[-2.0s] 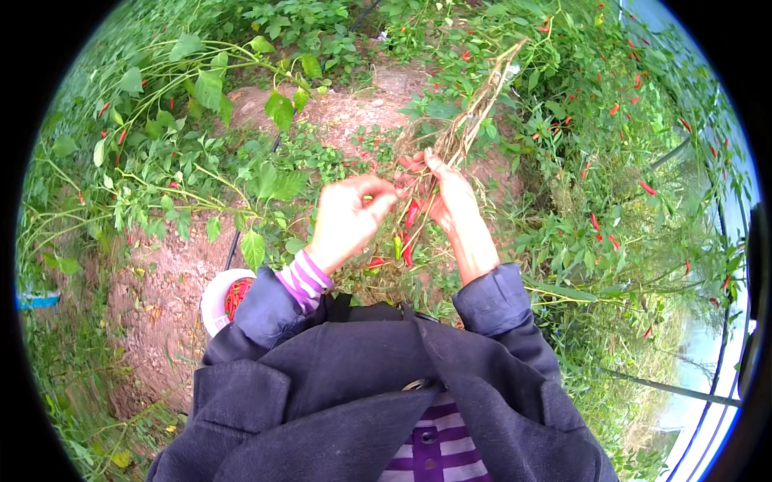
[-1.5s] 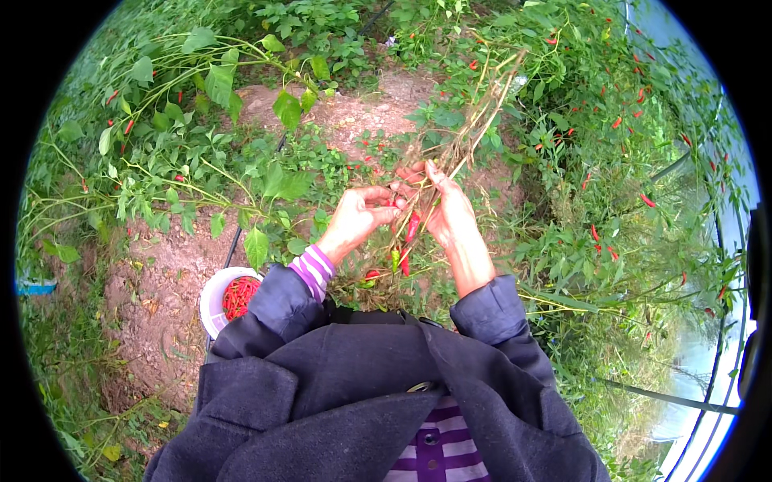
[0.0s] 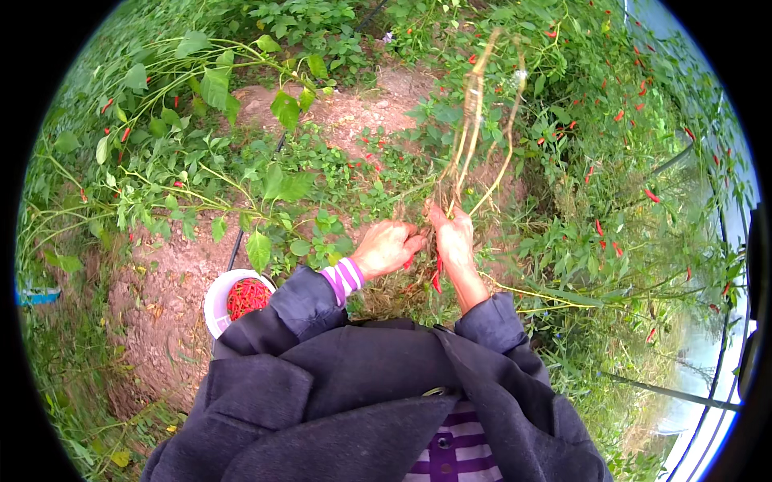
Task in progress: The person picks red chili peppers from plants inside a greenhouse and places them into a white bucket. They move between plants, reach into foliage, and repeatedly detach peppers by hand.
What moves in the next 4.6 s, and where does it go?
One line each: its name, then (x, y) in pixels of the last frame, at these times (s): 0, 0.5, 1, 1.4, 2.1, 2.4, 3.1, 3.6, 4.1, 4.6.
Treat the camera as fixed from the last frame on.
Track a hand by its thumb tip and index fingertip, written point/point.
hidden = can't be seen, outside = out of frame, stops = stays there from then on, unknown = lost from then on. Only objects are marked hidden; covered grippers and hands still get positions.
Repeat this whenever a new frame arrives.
dried chili plant branch: (458, 187) (484, 188) (464, 193) (479, 190) (470, 183) (462, 184) (489, 176) (477, 186) (455, 184) (483, 178)
handful of red chili peppers: hidden (356, 225) (391, 239) (420, 251) (406, 226) (403, 224) hidden hidden (399, 219) (377, 241)
left hand: (422, 238)/(408, 242) (366, 185)/(366, 211) (418, 219)/(412, 212) (445, 232)/(446, 246) (409, 230)/(406, 215) (411, 226)/(411, 213) (439, 284)/(445, 280) (382, 239)/(378, 248) (412, 223)/(411, 219) (405, 254)/(406, 248)
right hand: (430, 204)/(434, 209) (474, 185)/(460, 190) (439, 190)/(422, 196) (462, 189)/(455, 200) (460, 172)/(466, 173) (457, 174)/(457, 171) (471, 178)/(487, 179) (506, 169)/(507, 174) (485, 162)/(486, 168) (524, 169)/(520, 176)

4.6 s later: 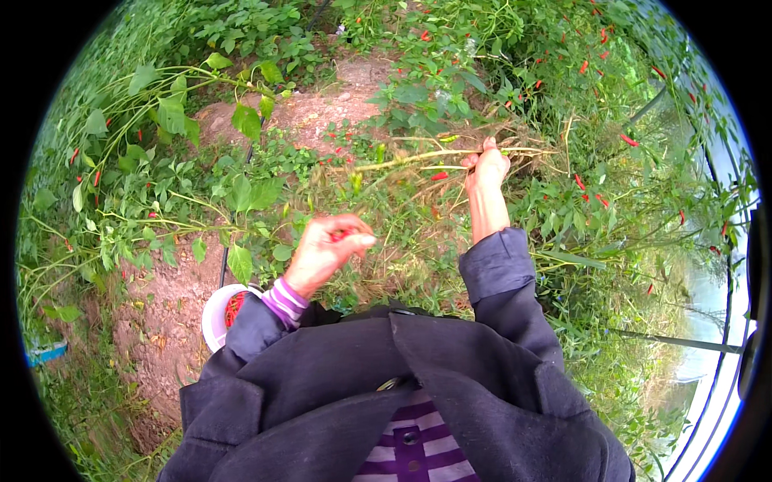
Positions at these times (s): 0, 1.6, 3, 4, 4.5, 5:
dried chili plant branch: (449, 153) (398, 139) (380, 194) stops
handful of red chili peppers: (341, 234) (297, 240) (307, 246) (231, 318) hidden hidden
left hand: (372, 242)/(373, 236) (284, 213)/(314, 212) (294, 211)/(317, 209) (235, 313)/(229, 310) (285, 271)/(284, 266) (299, 273)/(300, 269)
right hand: (490, 137)/(486, 145) (516, 117)/(504, 119) (327, 247)/(324, 233) (406, 304)/(405, 299) (431, 296)/(430, 289) (485, 271)/(505, 251)

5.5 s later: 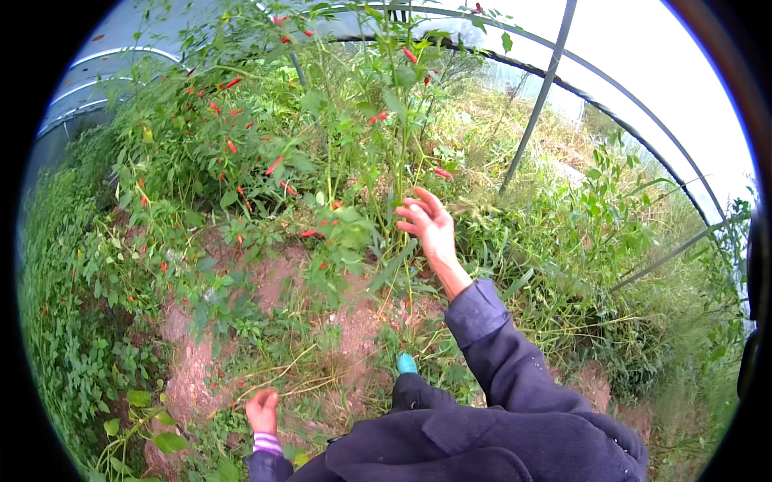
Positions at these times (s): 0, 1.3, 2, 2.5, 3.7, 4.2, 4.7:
tall leafy chili plant: (396, 139) (396, 139) (401, 108) (393, 88) (410, 93) (394, 73) (379, 67)
left hand: (274, 398)/(272, 392) (399, 174)/(385, 171) (308, 152)/(306, 143) (421, 100)/(422, 92) (450, 143)/(445, 137) (445, 112)/(432, 121) (420, 103)/(417, 99)
right hand: (412, 205)/(415, 189) (469, 152)/(462, 157) (432, 96)/(437, 98) (419, 104)/(416, 107) (448, 103)/(446, 105) (409, 90)/(409, 88) (422, 112)/(420, 104)

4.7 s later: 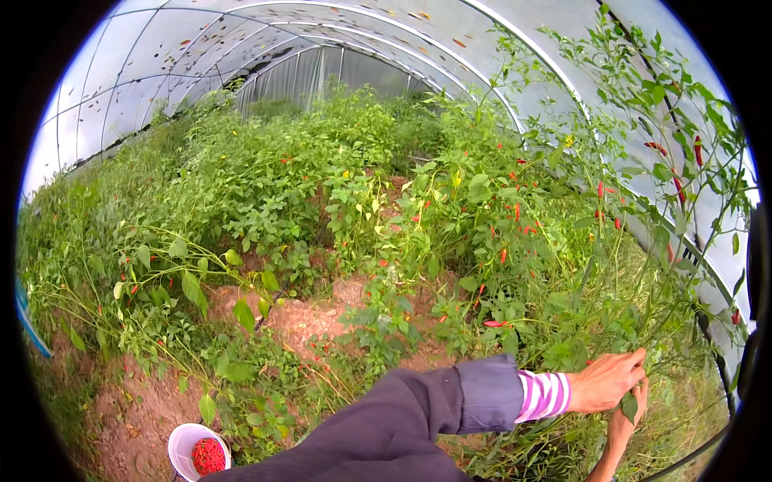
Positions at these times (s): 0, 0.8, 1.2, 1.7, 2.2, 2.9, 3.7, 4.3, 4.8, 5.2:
handful of red chili peppers: hidden hidden hidden hidden hidden (622, 367) (617, 330) (609, 294) (634, 367) (672, 318)
tall leafy chili plant: (633, 319) (624, 369) (630, 364) (639, 348) (642, 343) (665, 331) (666, 320) (645, 323) (652, 328) (675, 336)
left hand: (624, 386)/(626, 380) (610, 380)/(616, 369) (605, 368)/(610, 360) (629, 378)/(635, 372) (623, 373)/(618, 370) (636, 381)/(630, 374) (659, 324)/(660, 317) (643, 264)/(636, 270) (660, 366)/(650, 369) (698, 363)/(706, 357)
right hand: (625, 388)/(631, 379) (622, 397)/(626, 380) (646, 392)/(652, 377) (628, 391)/(632, 380) (629, 380)/(635, 370) (695, 359)/(701, 355) (675, 331)/(676, 322) (679, 315)/(678, 308) (680, 315)/(676, 307) (680, 346)/(682, 336)

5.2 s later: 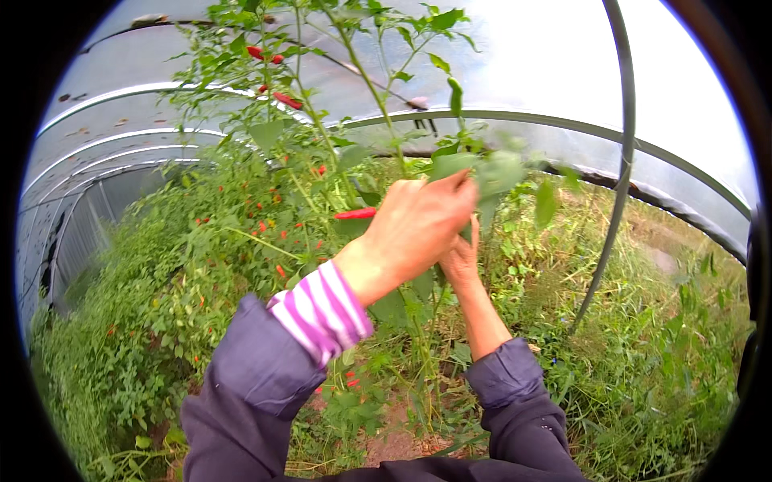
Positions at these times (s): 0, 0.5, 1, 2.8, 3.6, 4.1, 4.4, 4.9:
handful of red chili peppers: (359, 214) (328, 217) (299, 220) (296, 386) outside (387, 480) (406, 479) outside
tall leafy chili plant: (416, 211) (411, 232) (401, 238) hidden hidden hidden hidden hidden
left hand: (454, 211)/(461, 195) (386, 201)/(400, 191) (305, 182)/(315, 195) (299, 359)/(302, 359) outside (392, 469)/(398, 467) (407, 469)/(409, 468) outside
right hand: (441, 209)/(438, 199) (432, 227)/(423, 210) (432, 217)/(435, 201) (494, 309)/(480, 302) (370, 457)/(371, 456) (431, 471)/(427, 463) (415, 481)/(412, 478) (429, 460)/(435, 459)

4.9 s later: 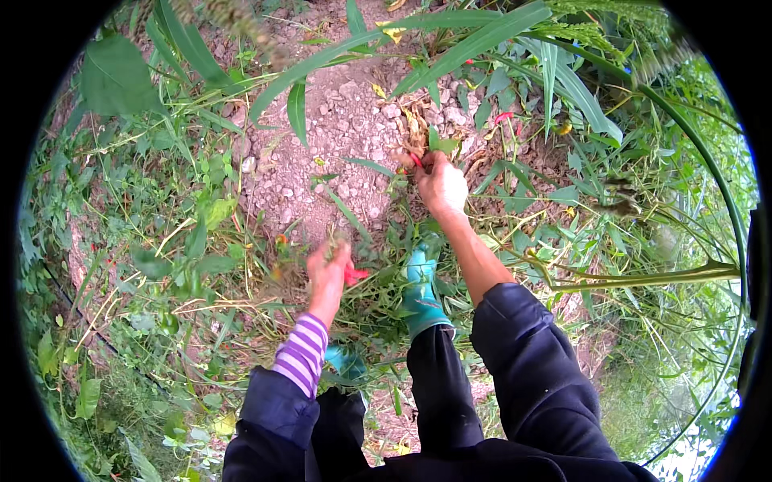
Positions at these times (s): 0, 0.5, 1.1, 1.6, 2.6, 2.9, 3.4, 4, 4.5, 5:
handful of red chili peppers: (351, 272) (374, 247) (377, 265) (312, 254) (358, 300) (339, 318) (342, 344) (318, 414) (269, 470) outside
low leafy sprig with red chilies: hidden (455, 206) hidden hidden hidden (466, 263) (468, 259) (473, 273) (503, 291) (551, 275)
left hand: (348, 244)/(347, 240) (384, 221)/(376, 219) (398, 249)/(394, 244) (303, 224)/(319, 227) (366, 275)/(368, 271) (330, 293)/(341, 289) (348, 317)/(360, 294) (322, 395)/(332, 371) (273, 462)/(276, 438) (316, 479)/(321, 462)
right hand: (415, 168)/(428, 163) (401, 240)/(399, 225) (412, 239)/(414, 219) (446, 197)/(452, 191) (438, 194)/(432, 195) (468, 300)/(475, 302) (484, 281)/(486, 273) (483, 285)/(481, 278) (529, 299)/(530, 284) (613, 278)/(607, 273)

